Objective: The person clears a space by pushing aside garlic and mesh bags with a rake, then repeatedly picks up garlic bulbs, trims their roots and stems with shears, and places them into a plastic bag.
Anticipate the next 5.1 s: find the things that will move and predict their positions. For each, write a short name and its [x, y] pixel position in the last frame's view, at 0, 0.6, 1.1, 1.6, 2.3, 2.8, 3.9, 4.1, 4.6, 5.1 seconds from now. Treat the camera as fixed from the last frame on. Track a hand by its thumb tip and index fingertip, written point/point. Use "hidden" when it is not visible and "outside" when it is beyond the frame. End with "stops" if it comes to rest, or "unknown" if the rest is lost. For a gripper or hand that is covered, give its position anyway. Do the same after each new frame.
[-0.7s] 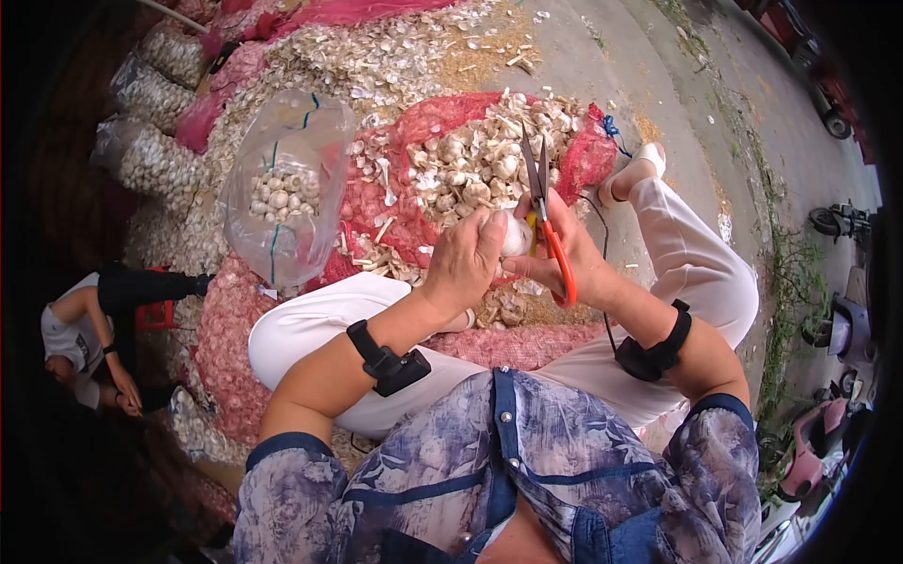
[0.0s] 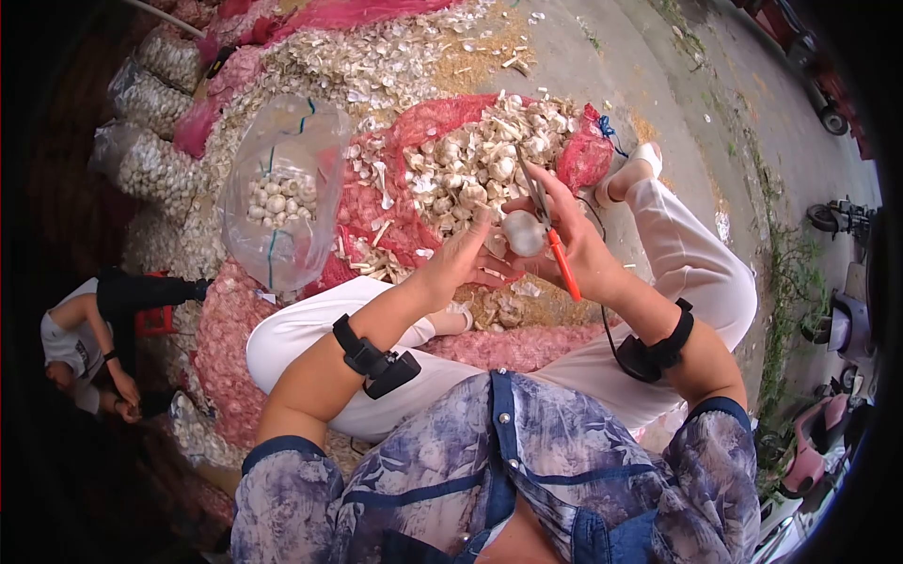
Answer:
shears with orange and yellow handles: [547, 227] [523, 228] [525, 223] [550, 196] [584, 170] [572, 187] [536, 220] [545, 200] stops
white garlic bulb: [523, 233] [493, 247] [486, 254] [335, 208] hidden hidden hidden hidden hidden hidden
garlic bulb with papery skin: hidden hidden hidden hidden hidden hidden [478, 208] [503, 213] [511, 220] [511, 221]
left hand: [500, 224]/[516, 239] [485, 222]/[488, 228] [479, 237]/[473, 222] [319, 193]/[339, 191] [481, 219]/[484, 184] [488, 216]/[475, 205] [503, 210]/[488, 192] [518, 207]/[504, 194] [503, 186]/[509, 196] [507, 190]/[508, 187]
right hand: [518, 268]/[534, 166] [501, 267]/[501, 214] [507, 250]/[504, 219] [532, 222]/[532, 198] [567, 176]/[566, 169] [553, 195]/[554, 186] [522, 237]/[525, 234] [526, 221]/[521, 211] [525, 226]/[516, 208] [531, 211]/[513, 204]

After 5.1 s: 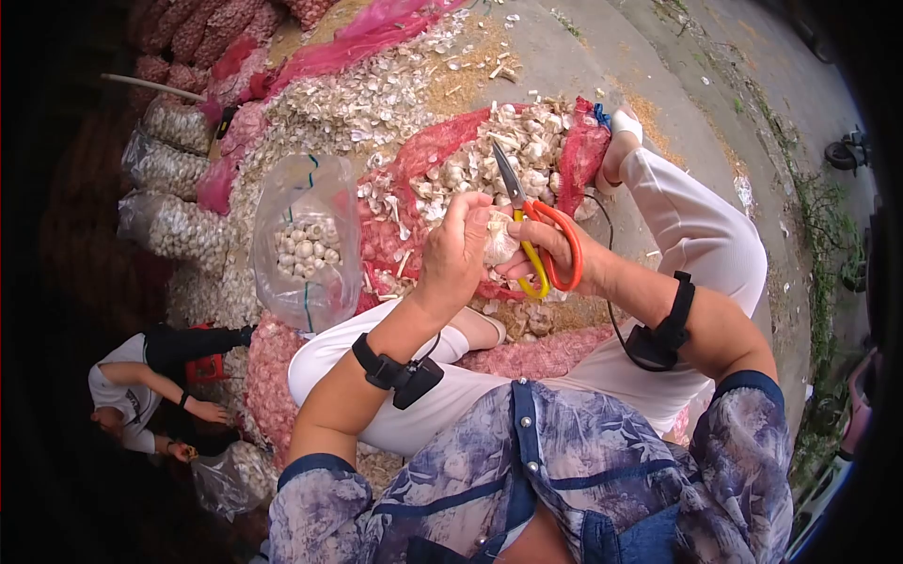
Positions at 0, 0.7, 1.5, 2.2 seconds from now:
shears with orange and yellow handles: [523, 211] [528, 206] [545, 202] [522, 210]
garlic bulb with papery skin: [498, 238] [502, 230] [515, 213] [494, 240]
left hand: [484, 211]/[489, 206] [495, 232]/[489, 225] [513, 270]/[508, 260] [481, 243]/[473, 233]
right hand: [513, 225]/[502, 220] [515, 221]/[509, 210] [533, 196]/[516, 216] [503, 234]/[505, 218]

